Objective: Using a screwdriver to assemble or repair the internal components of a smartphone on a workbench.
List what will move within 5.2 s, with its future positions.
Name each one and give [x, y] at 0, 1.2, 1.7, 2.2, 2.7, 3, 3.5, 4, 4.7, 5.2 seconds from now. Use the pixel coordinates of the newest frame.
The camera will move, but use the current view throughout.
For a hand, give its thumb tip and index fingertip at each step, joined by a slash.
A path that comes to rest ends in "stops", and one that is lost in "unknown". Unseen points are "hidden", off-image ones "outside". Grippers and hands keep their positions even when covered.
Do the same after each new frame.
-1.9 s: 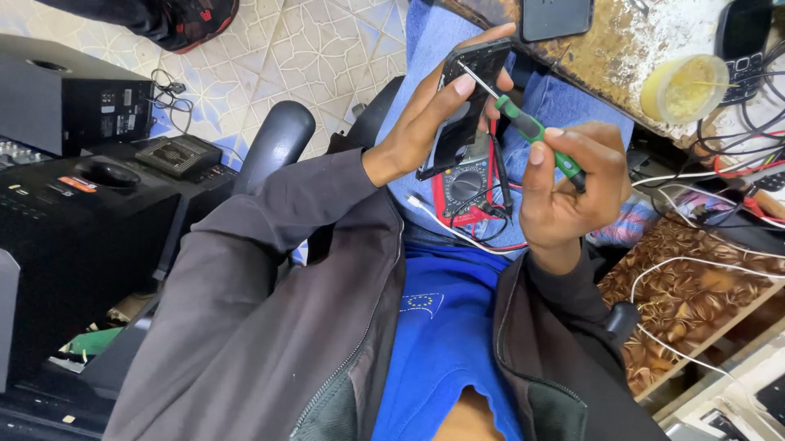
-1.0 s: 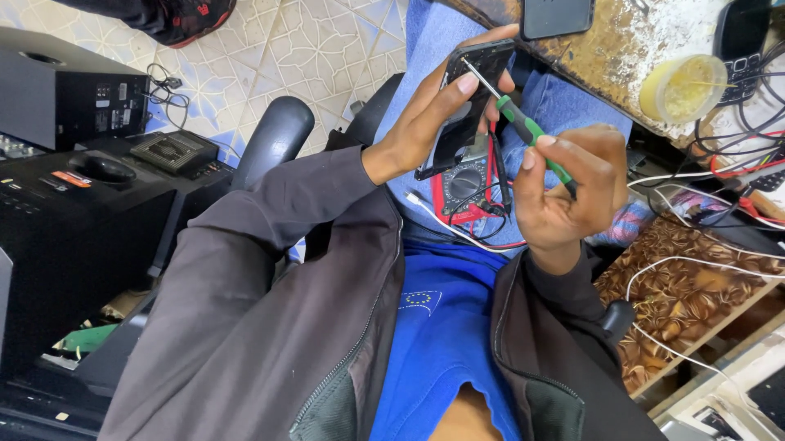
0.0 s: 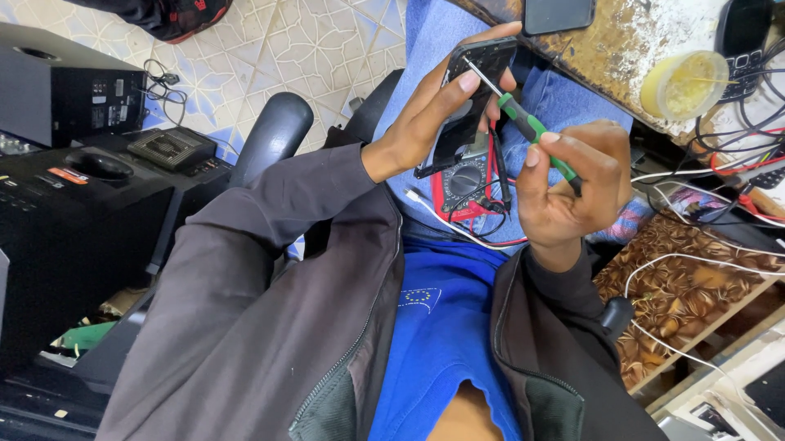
black smartphone with back cover removed: [466, 108] [478, 133] [477, 133] [480, 136] [477, 137] [478, 137] [477, 136] [476, 137] [468, 113] [450, 91]
green and black screwdriver: [526, 124] [560, 131] [556, 140] [559, 137] [560, 141] [554, 146] [559, 140] [560, 136] [613, 106] [434, 162]
left hand: [476, 76]/[513, 27] [495, 102]/[525, 68] [494, 99]/[525, 68] [495, 102]/[525, 70] [497, 106]/[526, 74] [496, 103]/[526, 74] [495, 104]/[525, 71] [494, 104]/[525, 73] [447, 40]/[528, 37] [404, 28]/outside
right hand: [540, 147]/[552, 140] [591, 152]/[604, 166] [550, 156]/[587, 155] [576, 155]/[592, 156] [560, 155]/[592, 154] [551, 160]/[582, 154] [567, 153]/[588, 156] [566, 154]/[590, 148] [631, 151]/[616, 130] [398, 187]/[440, 123]

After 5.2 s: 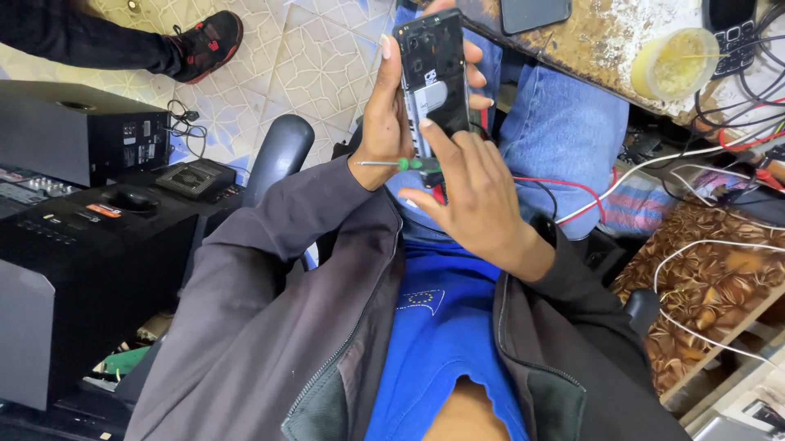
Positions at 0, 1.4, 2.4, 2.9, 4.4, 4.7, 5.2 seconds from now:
black smartphone with back cover removed: [435, 96] [473, 90] [477, 89] [477, 88] [480, 78] [461, 81] [431, 88]
green and black screwdriver: [427, 164] [558, 74] [557, 73] [558, 66] [565, 52] [533, 76] [450, 111]
left hand: [384, 42]/[450, 5] [484, 106]/[484, 52] [486, 104]/[486, 41] [488, 101]/[484, 34] [460, 78]/[471, 33] [456, 72]/[462, 43] [404, 60]/[445, 28]
right hand: [396, 192]/[429, 126] [511, 91]/[509, 99] [511, 89]/[511, 100] [514, 86]/[513, 96] [527, 73]/[524, 77] [494, 94]/[494, 72] [455, 130]/[447, 85]

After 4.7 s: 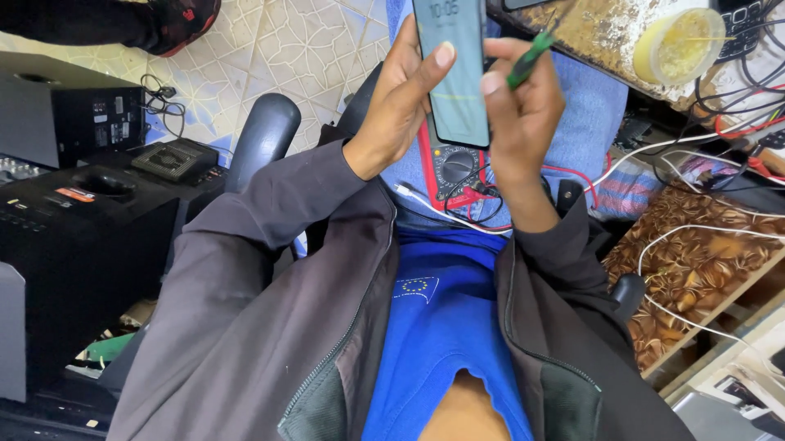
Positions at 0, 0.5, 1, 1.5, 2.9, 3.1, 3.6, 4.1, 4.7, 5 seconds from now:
black smartphone with back cover removed: [455, 59] [423, 66] [417, 42] [422, 39] [428, 53] stops
green and black screwdriver: [532, 55] [443, 92] [573, 10] [574, 4] [558, 35] [558, 36] [557, 35] [556, 35] [563, 46] [536, 76]
left hand: [450, 49]/[457, 17] [394, 34]/outside outside/[473, 0] outside/[475, 7] [419, 5]/outside [417, 6]/outside [409, 2]/outside [407, 1]/outside outside outside/[498, 6]
right hand: [490, 74]/[490, 49] [448, 113]/[440, 63] [592, 28]/[586, 26] [595, 29]/[593, 22] [598, 54]/[589, 51] [597, 57]/[589, 53] [594, 54]/[587, 53] [593, 52]/[587, 52] [602, 63]/[605, 55] [564, 98]/[576, 94]

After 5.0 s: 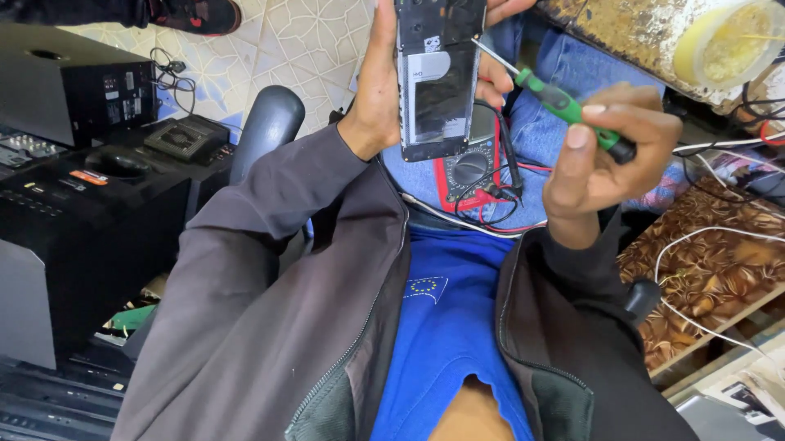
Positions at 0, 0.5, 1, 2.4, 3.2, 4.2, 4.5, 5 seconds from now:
black smartphone with back cover removed: [438, 69] [439, 71] [441, 74] [441, 73] [437, 73] [440, 74] [442, 72] [446, 83]
green and black screwdriver: [553, 98] [535, 110] [521, 108] [523, 104] [574, 98] [575, 86] stops
left hand: outside/[518, 7] [380, 7]/[520, 7] [386, 6]/[518, 2] [389, 4]/outside [375, 3]/outside outside outside [384, 17]/outside
right hand: [583, 127]/[597, 119] [563, 136]/[575, 130] [547, 132]/[556, 123] [552, 123]/[559, 115] [606, 138]/[615, 128] [597, 121]/[603, 115] [596, 113]/[599, 109] [593, 103]/[597, 101]

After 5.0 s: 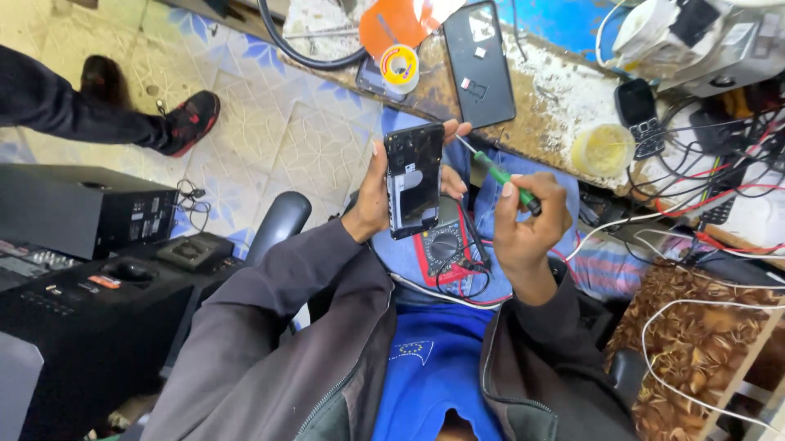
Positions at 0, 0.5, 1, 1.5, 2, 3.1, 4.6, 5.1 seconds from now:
green and black screwdriver: [498, 173] [490, 172] [492, 190] [444, 201] [443, 205] [453, 196] stops
left hand: [370, 141]/[455, 123] [371, 141]/[452, 117] [365, 137]/[448, 116] [378, 135]/[451, 121] [380, 135]/[441, 111] [384, 136]/[443, 115] [388, 138]/[446, 125] [390, 141]/[447, 125]
right hand: [511, 184]/[515, 184] [503, 183]/[500, 177] [512, 211]/[529, 199] [461, 218]/[470, 208] [451, 218]/[464, 203] [461, 213]/[480, 194] [453, 205]/[470, 198] [456, 211]/[488, 209]

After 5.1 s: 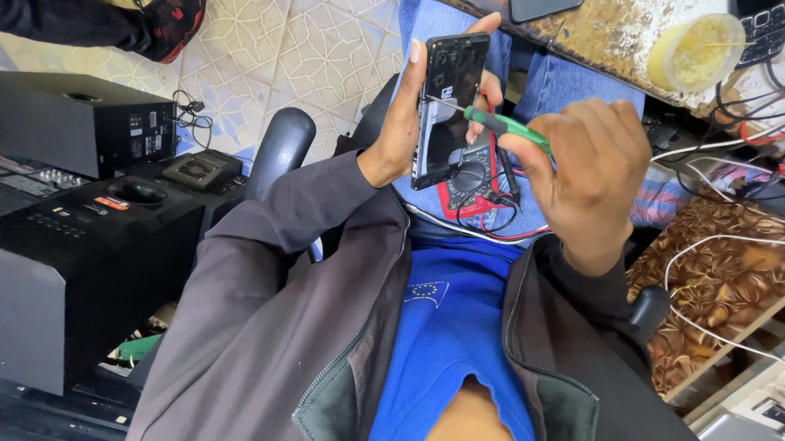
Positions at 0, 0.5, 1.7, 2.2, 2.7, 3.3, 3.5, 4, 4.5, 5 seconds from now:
black smartphone with back cover removed: [448, 109] [440, 97] stops
green and black screwdriver: [497, 123] [583, 42] [571, 73] [564, 74] [560, 78] [556, 79] [555, 81] [549, 112] [527, 112] [511, 115]
left hand: [418, 44]/[494, 18] [386, 29]/[482, 6] [381, 32]/[490, 10] [387, 36]/[496, 13] [391, 38]/[497, 17] [393, 39]/[498, 16] [403, 50]/[499, 18] [384, 42]/[509, 38] [388, 41]/[513, 44] [395, 54]/[512, 44]
right hand: [502, 145]/[542, 142] [596, 54]/[595, 57] [595, 90]/[602, 92] [585, 88]/[593, 92] [578, 90]/[584, 95] [572, 92]/[578, 96] [570, 95]/[579, 99] [572, 129]/[589, 127] [546, 118]/[557, 120] [524, 127]/[538, 123]

